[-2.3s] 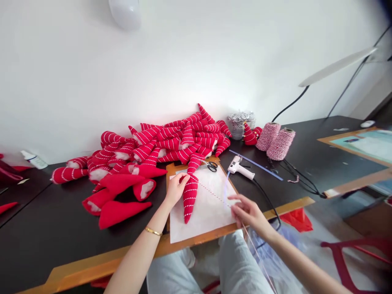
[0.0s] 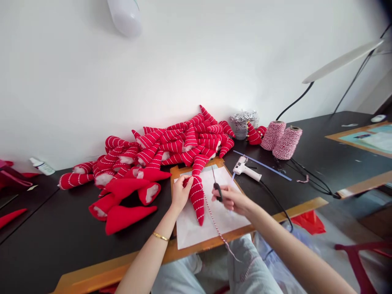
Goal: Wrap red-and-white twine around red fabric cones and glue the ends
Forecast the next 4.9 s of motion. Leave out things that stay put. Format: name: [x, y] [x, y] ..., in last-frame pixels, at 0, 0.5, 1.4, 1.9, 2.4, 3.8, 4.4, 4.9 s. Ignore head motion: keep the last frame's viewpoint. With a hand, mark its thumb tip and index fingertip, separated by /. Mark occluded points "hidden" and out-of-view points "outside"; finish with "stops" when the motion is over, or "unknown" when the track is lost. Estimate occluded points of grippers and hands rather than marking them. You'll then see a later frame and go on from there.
red-and-white twine strand: [214, 222] [223, 238] [222, 233] [216, 223] stops
black-handled scissors: [216, 187] [208, 199] [209, 194] [209, 194] [210, 187] hidden [219, 172] [219, 172]
right hand: [212, 189]/[214, 194] [206, 187]/[205, 207] [205, 184]/[204, 201] [206, 185]/[207, 200] [208, 180]/[207, 197] [202, 177]/[198, 179] [199, 181]/[197, 184] [199, 182]/[198, 187]

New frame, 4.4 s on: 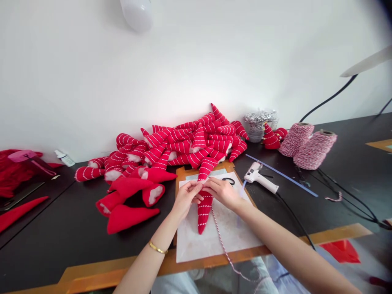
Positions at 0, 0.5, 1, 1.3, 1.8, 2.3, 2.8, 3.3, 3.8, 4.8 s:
white hot glue gun: [257, 175] [257, 175] [257, 175] [257, 175] [251, 172] [253, 172] [225, 190] stops
right hand: [204, 188]/[201, 190] [204, 189]/[203, 193] [204, 183]/[205, 188] [203, 186]/[207, 188] [249, 166]/[248, 162] [245, 181]/[245, 185] [218, 195]/[219, 205] stops

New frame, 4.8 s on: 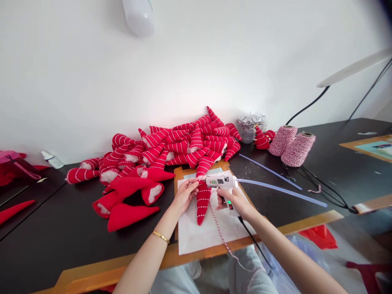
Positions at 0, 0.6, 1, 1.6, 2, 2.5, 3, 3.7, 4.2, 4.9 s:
red fabric cone wrapped in twine: [203, 201] [203, 201] [202, 200] [204, 199] [204, 204] [204, 197] [199, 194] stops
white hot glue gun: [223, 184] [221, 183] [232, 161] [219, 170] [211, 173] [219, 168] [212, 177] stops
left hand: [200, 183]/[198, 181] [200, 183]/[198, 182] [198, 180]/[197, 180] [202, 182]/[203, 183] [199, 178]/[197, 187] [196, 178]/[196, 184] [191, 176]/[190, 183] stops
right hand: [217, 189]/[220, 199] [214, 190]/[218, 199] [228, 167]/[231, 174] [211, 179]/[212, 179] [202, 184]/[206, 182] [210, 173]/[213, 176] [203, 185]/[207, 188] [203, 185]/[208, 189] [202, 185]/[211, 192] [205, 182]/[212, 193]

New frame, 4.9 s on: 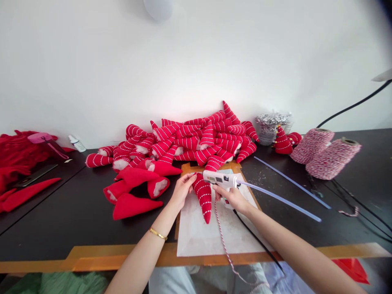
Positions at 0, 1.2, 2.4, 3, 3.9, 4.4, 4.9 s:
red fabric cone wrapped in twine: [203, 196] [207, 203] [209, 191] [199, 195] [199, 195] [200, 198] [201, 198]
white hot glue gun: [222, 180] [222, 182] [241, 168] [230, 176] [224, 181] stops
left hand: [199, 176]/[197, 179] [207, 180]/[205, 184] [210, 199]/[216, 191] [196, 175]/[196, 172] [194, 174]/[193, 174] [193, 179]/[192, 179] [194, 175]/[193, 178]
right hand: [212, 185]/[219, 196] [212, 186]/[213, 188] [232, 167]/[230, 176] [219, 181]/[219, 192] [214, 187]/[216, 198] [213, 188]/[215, 199] unknown

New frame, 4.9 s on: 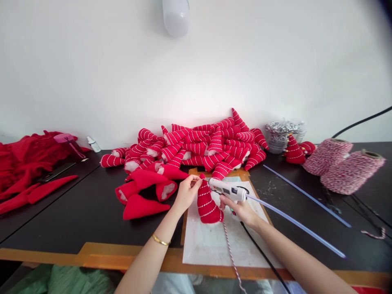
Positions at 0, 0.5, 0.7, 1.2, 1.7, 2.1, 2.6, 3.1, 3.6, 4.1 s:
red fabric cone wrapped in twine: [208, 204] [208, 204] [208, 204] [208, 204] [209, 204] [209, 204] [209, 204] [209, 204] [216, 216] [209, 199]
white hot glue gun: [231, 191] [230, 191] [230, 191] [230, 191] [231, 190] [230, 190] [230, 190] [235, 188] [240, 182] [263, 172]
left hand: [202, 180]/[201, 183] [202, 180]/[200, 183] [202, 180]/[201, 183] [202, 179]/[201, 182] [202, 179]/[201, 182] [202, 179]/[201, 182] [202, 180]/[201, 182] [205, 181]/[197, 181] [221, 192]/[211, 189] [203, 177]/[195, 179]

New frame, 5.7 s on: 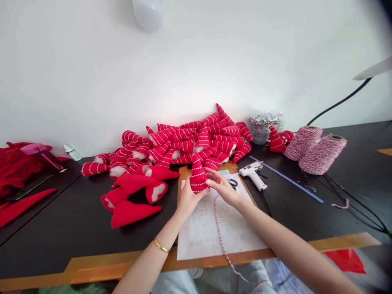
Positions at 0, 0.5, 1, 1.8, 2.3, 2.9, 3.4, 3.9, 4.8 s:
red fabric cone wrapped in twine: [198, 176] [202, 199] [199, 194] [190, 189] [182, 160] [172, 126] stops
red-and-white twine strand: [219, 231] [219, 231] [219, 231] [219, 231] [219, 231] [240, 261] [237, 262] [223, 250] [221, 231]
left hand: [210, 189]/[200, 176] [194, 177]/[202, 176] [193, 175]/[199, 176] [190, 176]/[195, 178] unknown
right hand: [206, 182]/[202, 171] [202, 199]/[196, 196] [196, 203]/[195, 180] [204, 183]/[204, 169] [216, 172]/[214, 164] [211, 180]/[206, 179] [207, 184]/[206, 193] [200, 188]/[204, 196] [201, 183]/[204, 194]

